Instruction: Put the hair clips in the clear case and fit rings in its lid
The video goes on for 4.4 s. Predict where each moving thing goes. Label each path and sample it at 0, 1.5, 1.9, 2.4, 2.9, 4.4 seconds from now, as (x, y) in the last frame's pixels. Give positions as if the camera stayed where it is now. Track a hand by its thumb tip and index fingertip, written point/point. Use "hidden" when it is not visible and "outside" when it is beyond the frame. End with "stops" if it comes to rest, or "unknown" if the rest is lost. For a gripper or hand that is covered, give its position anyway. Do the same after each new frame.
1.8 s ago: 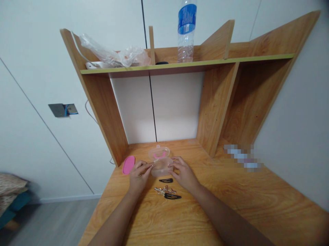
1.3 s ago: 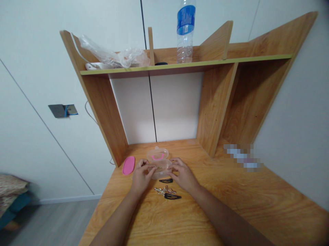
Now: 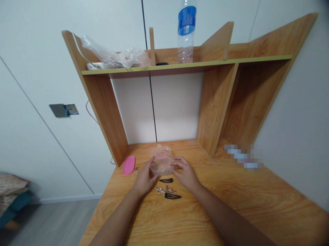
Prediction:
black snap hair clip: (167, 180) (164, 181) (164, 173) (154, 168) (156, 167) (161, 170)
black snap hair clip: (173, 196) (173, 196) (173, 196) (170, 197) (171, 180) (165, 175)
left hand: (158, 174)/(154, 156) (155, 170)/(156, 163) (161, 176)/(164, 175) (152, 170)/(156, 170) (154, 170)/(158, 169) (159, 172)/(162, 171)
right hand: (172, 170)/(170, 166) (168, 179)/(168, 179) (168, 178)/(168, 175) (175, 202)/(178, 196) (171, 187)/(176, 185) (168, 182)/(165, 173)

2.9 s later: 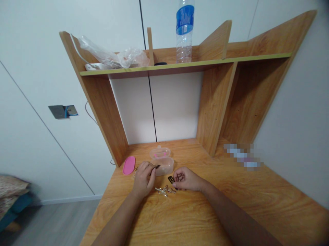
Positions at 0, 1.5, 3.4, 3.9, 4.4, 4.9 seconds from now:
black snap hair clip: (156, 167) (161, 170) (154, 162) (147, 163) (153, 162) (154, 163)
black snap hair clip: (172, 180) (166, 175) (170, 165) (171, 166) (172, 164) (173, 159)
left hand: (154, 170)/(158, 169) (159, 172)/(163, 171) (152, 166)/(155, 163) (147, 165)/(150, 169) (150, 164)/(152, 170) (153, 165)/(154, 164)
right hand: (171, 187)/(176, 185) (168, 182)/(165, 173) (170, 170)/(172, 167) (170, 169)/(171, 168) (171, 167)/(173, 168) (172, 165)/(172, 166)

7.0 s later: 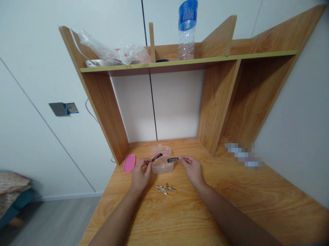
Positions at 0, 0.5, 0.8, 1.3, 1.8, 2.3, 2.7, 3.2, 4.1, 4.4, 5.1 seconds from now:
black snap hair clip: (157, 156) (158, 158) (158, 158) (156, 165) stops
black snap hair clip: (173, 159) (166, 164) stops
gold bow hair clip: (162, 189) (162, 189) (162, 189) (162, 189) (162, 189) (161, 188) (164, 185) (162, 176) (163, 187) (163, 185) (160, 187)
gold bow hair clip: (170, 187) (170, 187) (170, 187) (170, 187) (170, 187) (172, 184) (173, 178) (171, 172) (179, 183) stops
left hand: (150, 163)/(152, 162) (151, 164)/(153, 162) (151, 164)/(153, 161) (151, 163)/(153, 161) (154, 168)/(157, 167) (164, 190)/(159, 190) (162, 189)/(159, 193) (161, 181)/(159, 187) (165, 188)/(167, 197) (167, 188)/(169, 195) (164, 190)/(166, 189)
right hand: (179, 157)/(180, 158) (174, 161)/(174, 158) (177, 159)/(176, 158) (169, 176)/(167, 174) (166, 195)/(164, 187) (169, 188)/(165, 187) (170, 178)/(168, 180) (170, 173)/(169, 174) (182, 188)/(177, 186) (185, 186)/(178, 187) (185, 190)/(182, 186)

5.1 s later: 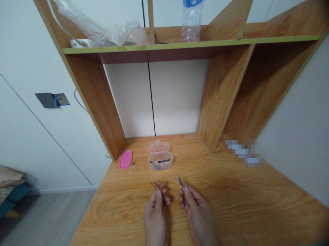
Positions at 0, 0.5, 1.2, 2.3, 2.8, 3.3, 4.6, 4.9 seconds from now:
clear plastic case with hinged lid: (160, 159) (160, 159) (160, 159) (160, 159) (160, 159) (160, 159) (166, 176) (167, 177)
gold bow hair clip: (157, 186) (160, 182) (163, 184) (169, 185) (162, 184) (165, 185) stops
gold bow hair clip: (180, 182) (181, 181) (179, 181) (177, 185) (173, 185) (172, 186) stops
left hand: (161, 190)/(164, 187) (167, 191)/(167, 189) (168, 192)/(167, 198) (170, 191)/(171, 188) (167, 190)/(168, 188) (171, 193)/(173, 190) (169, 192)/(171, 192) (171, 192)/(172, 193)
right hand: (184, 189)/(180, 185) (182, 190)/(180, 184) (180, 193)/(180, 186) (178, 193)/(176, 189) (175, 196)/(175, 198) (173, 197)/(173, 200) (183, 190)/(175, 188) (185, 195)/(178, 185)

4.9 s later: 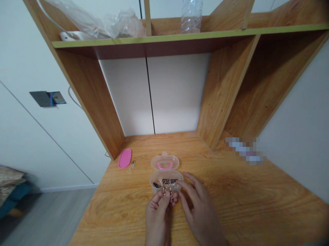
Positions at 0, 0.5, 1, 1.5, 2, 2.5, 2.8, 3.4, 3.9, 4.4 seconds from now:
pink oval tray: (125, 158) (125, 158) (125, 158) (125, 158) (125, 158) (125, 158) (125, 160) (121, 171) (115, 182) (110, 184)
bunch of small rings: (132, 165) (132, 165) (132, 165) (132, 165) (132, 165) hidden hidden hidden (131, 178) hidden
left hand: (170, 192)/(172, 193) (173, 195)/(176, 193) (163, 191)/(169, 191) (163, 193)/(172, 194) (146, 179)/(147, 176) (143, 169)/(137, 159) (147, 176)/(136, 162) (145, 193)/(135, 173) (134, 201)/(127, 180) (142, 188)/(134, 172)
right hand: (185, 195)/(177, 185) (178, 202)/(174, 198) (185, 195)/(180, 195) (184, 195)/(178, 190) stops

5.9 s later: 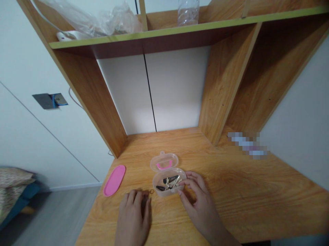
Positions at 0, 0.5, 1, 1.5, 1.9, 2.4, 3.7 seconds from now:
pink oval tray: (115, 180) (115, 180) (115, 180) (116, 179) (119, 181) (168, 185) (169, 180)
left hand: (148, 199)/(149, 197) (147, 199)/(148, 197) (148, 201)/(149, 196) (121, 196)/(117, 186) (117, 197)/(117, 194) (151, 203)/(157, 202) (160, 203)/(159, 182)
right hand: (184, 189)/(181, 186) (183, 191)/(181, 189) (184, 191)/(181, 188) (184, 192)/(180, 186) (183, 192)/(180, 186) (182, 191)/(178, 183) (182, 192)/(176, 175)

